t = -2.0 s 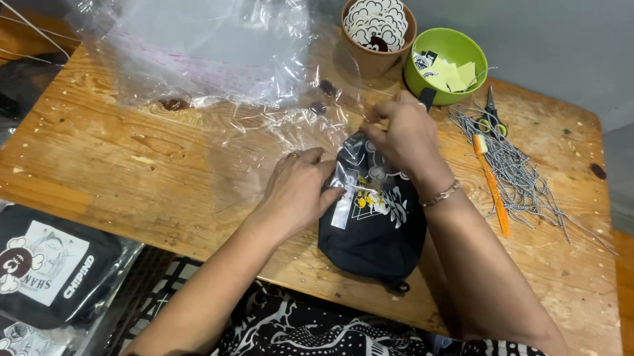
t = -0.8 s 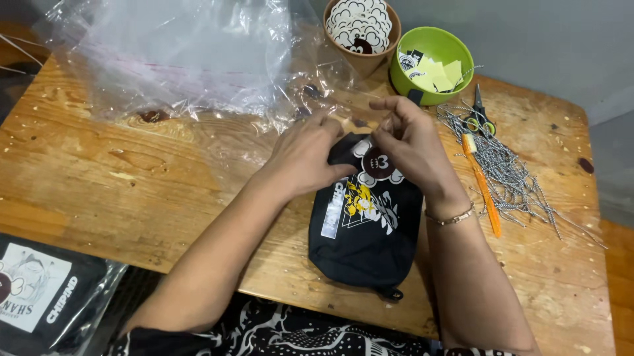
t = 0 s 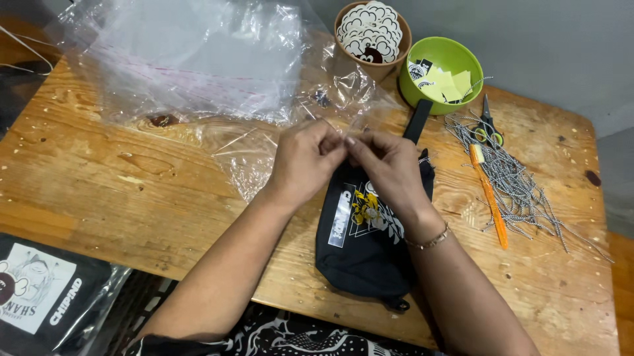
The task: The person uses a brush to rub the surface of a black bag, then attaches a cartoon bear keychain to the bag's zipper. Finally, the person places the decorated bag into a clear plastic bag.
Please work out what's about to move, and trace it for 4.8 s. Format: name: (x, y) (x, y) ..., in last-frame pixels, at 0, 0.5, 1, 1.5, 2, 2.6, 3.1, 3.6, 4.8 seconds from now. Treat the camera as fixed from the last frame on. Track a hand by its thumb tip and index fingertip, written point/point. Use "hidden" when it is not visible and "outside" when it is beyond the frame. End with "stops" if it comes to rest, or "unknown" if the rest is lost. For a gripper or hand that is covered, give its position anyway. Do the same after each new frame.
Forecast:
black printed pouch with bear tag: (371, 225) (371, 225) (371, 225) (371, 225) (371, 225) (374, 229) (377, 235) (394, 231) (370, 214)
clear plastic bag: (287, 133) (288, 129) (283, 129) (272, 134) (267, 140) (264, 142) (267, 147) (273, 141) (294, 142)
left hand: (348, 148)/(338, 148) (349, 157)/(346, 147) (327, 158)/(337, 142) (297, 135)/(309, 130) (322, 162)/(326, 156) (323, 158)/(339, 146) (331, 166)/(343, 149) (316, 165)/(330, 157) (348, 195)/(400, 149)
right hand: (346, 143)/(345, 145) (353, 136)/(348, 136) (350, 145)/(336, 138) (387, 147)/(380, 129) (393, 172)/(414, 122) (419, 193)/(409, 155) (416, 204)/(405, 172) (434, 199)/(427, 165) (390, 180)/(400, 150)

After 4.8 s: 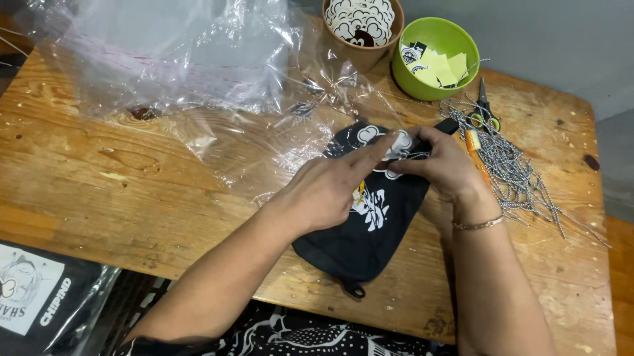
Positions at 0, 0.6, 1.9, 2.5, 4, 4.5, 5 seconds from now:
black printed pouch with bear tag: (365, 206) (368, 208) (356, 184) (356, 183) (362, 158) (361, 152) (366, 163)
clear plastic bag: (282, 133) (289, 137) (324, 113) (325, 110) (304, 109) (303, 115) (314, 111)
left hand: (340, 187)/(393, 138) (357, 189)/(370, 180) (288, 191)/(284, 186) (278, 172)/(273, 170) (301, 192)/(287, 190) (314, 224)/(311, 212) (323, 188)/(289, 148)
right hand: (384, 170)/(395, 139) (390, 178)/(422, 116) (383, 156)/(396, 114) (379, 157)/(396, 113) (332, 207)/(339, 203) (320, 214)/(328, 206) (425, 172)/(447, 147)

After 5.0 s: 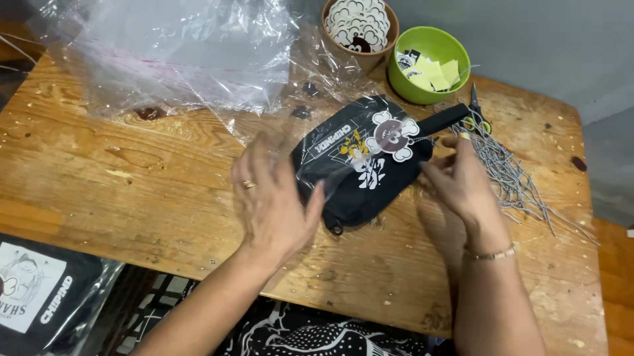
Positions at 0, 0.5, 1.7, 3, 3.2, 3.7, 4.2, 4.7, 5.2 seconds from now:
black printed pouch with bear tag: (363, 160) (358, 156) (328, 181) (311, 181) (310, 181) (305, 176) (307, 172) (307, 172) (305, 179)
clear plastic bag: (312, 111) (313, 108) (291, 117) (282, 124) (282, 124) (285, 125) (292, 125) (290, 125) (284, 127)
left hand: (321, 185)/(288, 146) (363, 191)/(336, 152) (400, 117)/(395, 121) (384, 142)/(382, 135) (380, 132)/(383, 125) (396, 140)/(397, 137) (405, 139)/(408, 145) (412, 140)/(416, 127) (388, 125)/(395, 110)
right hand: (419, 171)/(439, 147) (403, 161)/(409, 150) (398, 159)/(409, 140) (416, 151)/(411, 142) (405, 153)/(401, 148) (381, 163)/(375, 160) (401, 152)/(403, 153) (391, 155)/(412, 142) (377, 148)/(393, 148)

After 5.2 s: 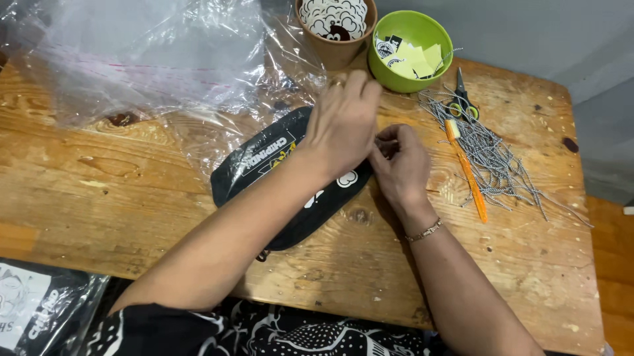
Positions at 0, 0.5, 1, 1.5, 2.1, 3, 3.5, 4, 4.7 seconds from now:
black printed pouch with bear tag: (292, 176) (293, 175) (292, 174) (288, 174) (289, 174) (282, 173) (309, 177) (294, 169) (295, 161)
clear plastic bag: (267, 124) (267, 126) (271, 131) (267, 129) (268, 129) (272, 125) (304, 126) (288, 123) (287, 118)
left hand: (374, 117)/(380, 101) (377, 132)/(369, 107) (401, 153)/(391, 112) (412, 164)/(397, 111) (360, 191)/(348, 128) (300, 230)/(236, 171) (297, 245)/(270, 189) (282, 232)/(257, 219) (247, 224)/(248, 203)
right hand: (365, 141)/(382, 141) (365, 147)/(368, 142) (375, 145)/(380, 142) (357, 148)/(365, 125) (372, 143)/(370, 138) (355, 191)/(358, 145) (381, 206)/(394, 172) (370, 191)/(384, 184) (370, 186)/(379, 160)

